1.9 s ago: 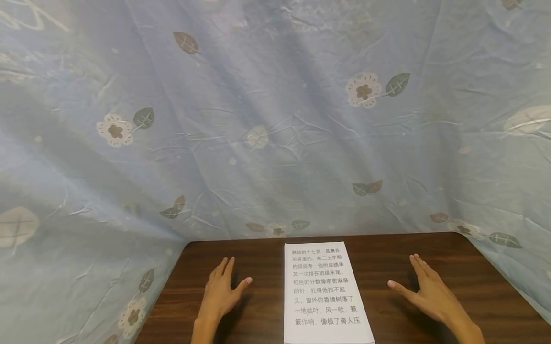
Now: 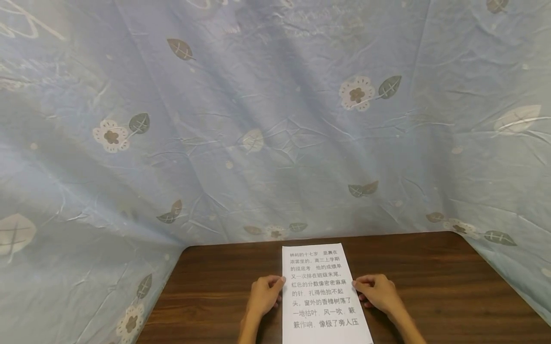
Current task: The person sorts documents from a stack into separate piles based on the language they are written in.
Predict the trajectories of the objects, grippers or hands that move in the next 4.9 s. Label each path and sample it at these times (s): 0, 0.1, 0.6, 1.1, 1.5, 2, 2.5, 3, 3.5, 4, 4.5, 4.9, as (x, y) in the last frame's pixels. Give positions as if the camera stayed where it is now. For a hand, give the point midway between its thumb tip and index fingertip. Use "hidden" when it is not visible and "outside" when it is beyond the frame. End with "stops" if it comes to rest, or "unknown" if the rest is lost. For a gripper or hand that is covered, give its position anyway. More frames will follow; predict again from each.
white sheet with Chinese text: (321, 290) (321, 290) (321, 290) (321, 289) (321, 289) (322, 286) (332, 284) (347, 284) (362, 286) (374, 284) (389, 287) (397, 288)
left hand: (284, 277) (284, 279) (284, 280) (285, 280) (284, 281) (283, 278) (292, 277) (306, 276) (320, 275) (331, 275) (345, 277) (353, 277)
right hand: (353, 281) (352, 283) (351, 284) (350, 283) (351, 283) (352, 280) (363, 280) (379, 280) (393, 281) (406, 280) (419, 282) (428, 282)

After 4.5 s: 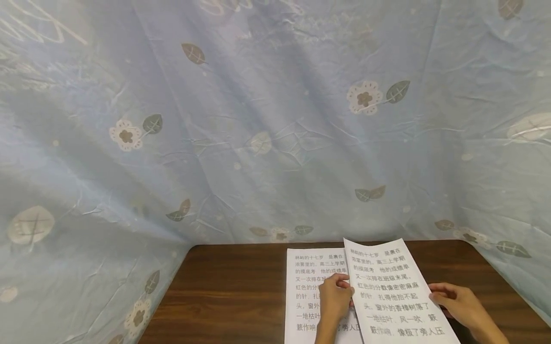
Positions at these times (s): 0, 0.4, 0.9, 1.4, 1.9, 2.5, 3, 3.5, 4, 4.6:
white sheet with Chinese text: (394, 293) (403, 295) (412, 295) stops
left hand: (350, 281) (358, 282) (366, 284) (367, 285) (367, 285) (367, 286) (364, 283) (361, 284) (350, 285) (330, 280)
right hand: (426, 289) (435, 290) (445, 290) (446, 291) (444, 292) (443, 293) (449, 293) (437, 289) (420, 286) (400, 284)

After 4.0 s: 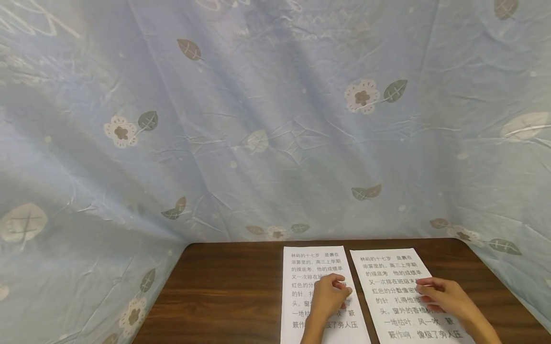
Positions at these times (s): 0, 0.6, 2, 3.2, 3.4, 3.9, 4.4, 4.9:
left hand: (346, 283) (326, 278) (286, 275) stops
right hand: (415, 284) (395, 281) (360, 279) (352, 283) stops

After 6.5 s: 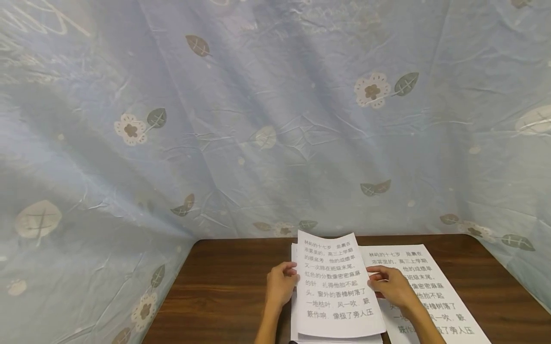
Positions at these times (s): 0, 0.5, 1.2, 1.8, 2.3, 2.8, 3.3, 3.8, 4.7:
white sheet with Chinese text: (336, 282) (347, 282) (365, 284) (385, 287) (399, 288) (410, 290) (415, 291) stops
left hand: (297, 269) (306, 270) (323, 272) (340, 274) (352, 275) (364, 278) (370, 277) stops
right hand: (365, 275) (378, 276) (396, 278) (417, 281) (430, 283) (440, 285) (447, 284) stops

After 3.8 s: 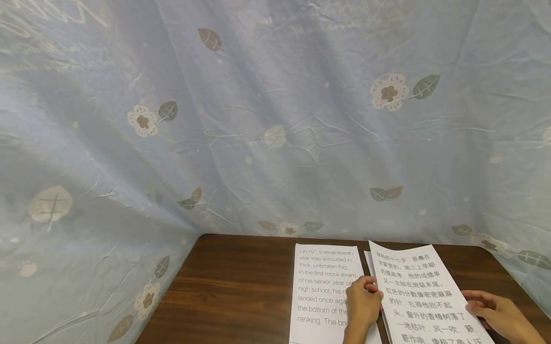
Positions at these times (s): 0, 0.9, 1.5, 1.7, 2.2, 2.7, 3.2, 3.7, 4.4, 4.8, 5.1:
left hand: (378, 285) (378, 287) (378, 286) (375, 285) (372, 284) (356, 282) (337, 278) (321, 276) (298, 272) (290, 272) (289, 273)
right hand: (459, 297) (458, 297) (458, 299) (457, 299) (453, 296) (436, 294) (418, 291) (401, 288) (379, 285) (371, 284) (369, 285)

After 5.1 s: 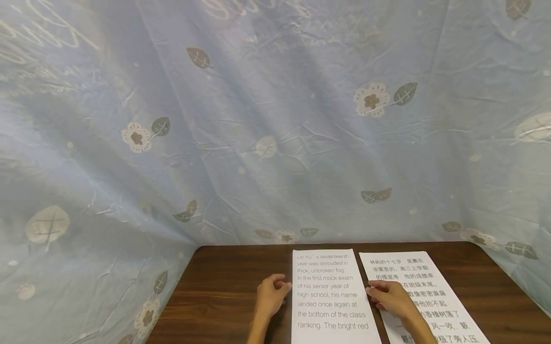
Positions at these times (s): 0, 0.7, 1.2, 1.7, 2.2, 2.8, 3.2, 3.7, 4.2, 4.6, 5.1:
white sheet with English text: (330, 294) (330, 294) (330, 294) (331, 293) (329, 291) (316, 290) (304, 291) (290, 292) (277, 294) (269, 294) (258, 296)
left hand: (287, 279) (293, 284) (294, 283) (295, 284) (292, 282) (280, 282) (269, 283) (257, 284) (245, 286) (236, 287) (225, 289)
right hand: (367, 285) (363, 290) (362, 288) (363, 290) (362, 286) (350, 287) (339, 287) (325, 289) (312, 289) (302, 290) (291, 292)

